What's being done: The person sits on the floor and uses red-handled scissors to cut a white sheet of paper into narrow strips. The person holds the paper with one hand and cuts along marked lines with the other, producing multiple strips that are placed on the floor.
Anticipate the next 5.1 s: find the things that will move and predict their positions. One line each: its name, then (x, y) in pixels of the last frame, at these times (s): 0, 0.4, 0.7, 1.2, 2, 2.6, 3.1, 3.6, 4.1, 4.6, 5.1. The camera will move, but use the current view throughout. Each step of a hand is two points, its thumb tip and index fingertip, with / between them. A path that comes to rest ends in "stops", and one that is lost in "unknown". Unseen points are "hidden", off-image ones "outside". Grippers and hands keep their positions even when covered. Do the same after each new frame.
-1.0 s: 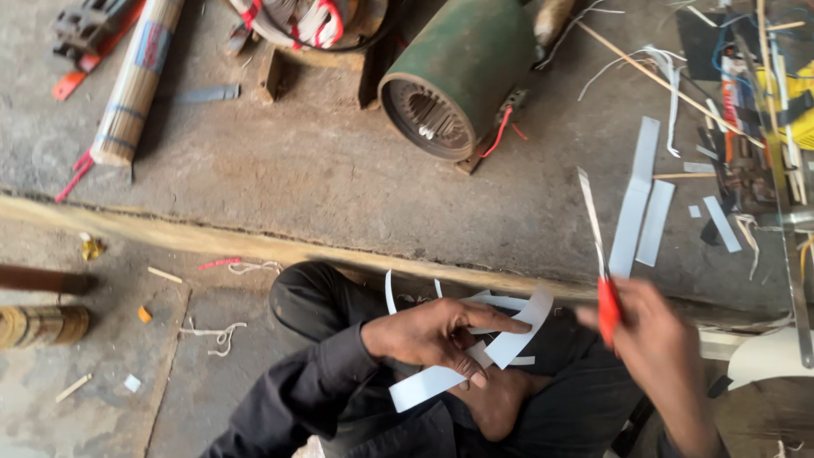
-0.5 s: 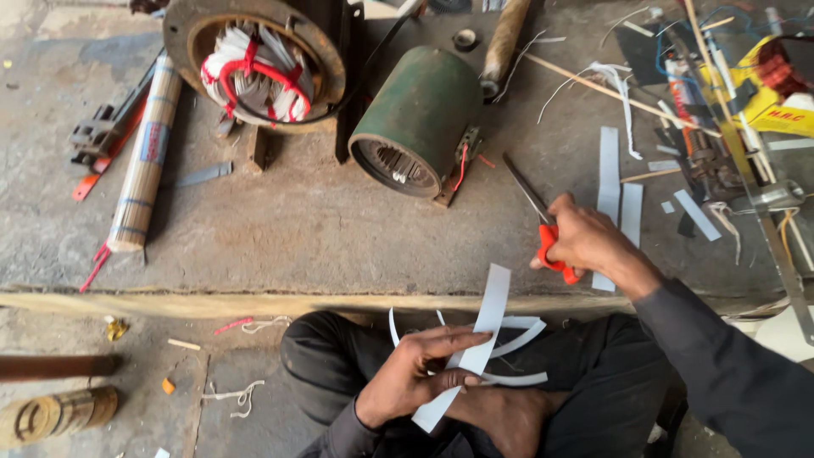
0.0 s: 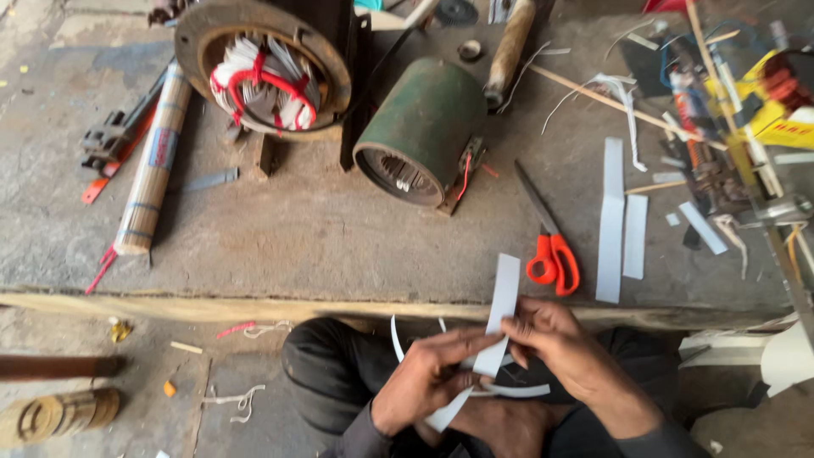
long white paper strip: (500, 312) (523, 350) (513, 341) (500, 346) (498, 358) (507, 369) (577, 323) (541, 341) (502, 339) (515, 359) (520, 363)
short white paper strip: (453, 403) (475, 342) (476, 325) (480, 330) hidden hidden (490, 329) (496, 329) (493, 323) hidden hidden
left hand: (486, 381)/(499, 330) (473, 333)/(447, 261) (471, 307)/(464, 267) (484, 319)/(480, 278) (490, 344)/(477, 276) (504, 337)/(508, 332) (488, 327)/(494, 320) (489, 325)/(495, 311) (491, 336)/(498, 318) (503, 363)/(502, 339) (508, 352)/(514, 342)
right hand: (510, 316)/(498, 307) (530, 363)/(519, 350) (519, 361)/(514, 353) (507, 355)/(510, 335) (516, 339)/(517, 316) (517, 328)/(526, 309) (630, 337)/(637, 310) (572, 392)/(573, 379) (547, 384)/(558, 360) (533, 345)/(532, 332) (537, 346)/(535, 331)

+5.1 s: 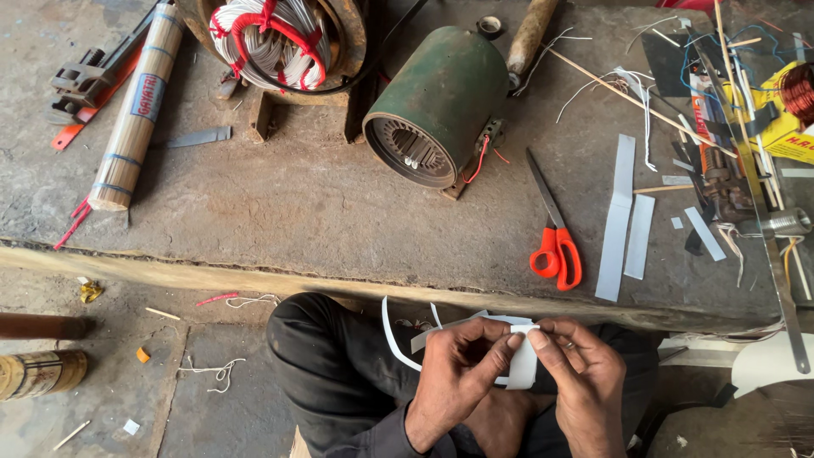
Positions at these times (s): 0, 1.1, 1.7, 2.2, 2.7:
long white paper strip: (523, 356) (504, 332) (500, 328) (506, 326) (517, 324)
left hand: (515, 345)/(519, 335) (478, 309)/(487, 306) (460, 294)/(475, 299) (468, 297)/(480, 294) (476, 301)/(486, 294)
right hand: (539, 341)/(537, 326) (522, 380)/(519, 355) (532, 377)/(539, 358) (539, 369)/(540, 352) (552, 368)/(557, 354)

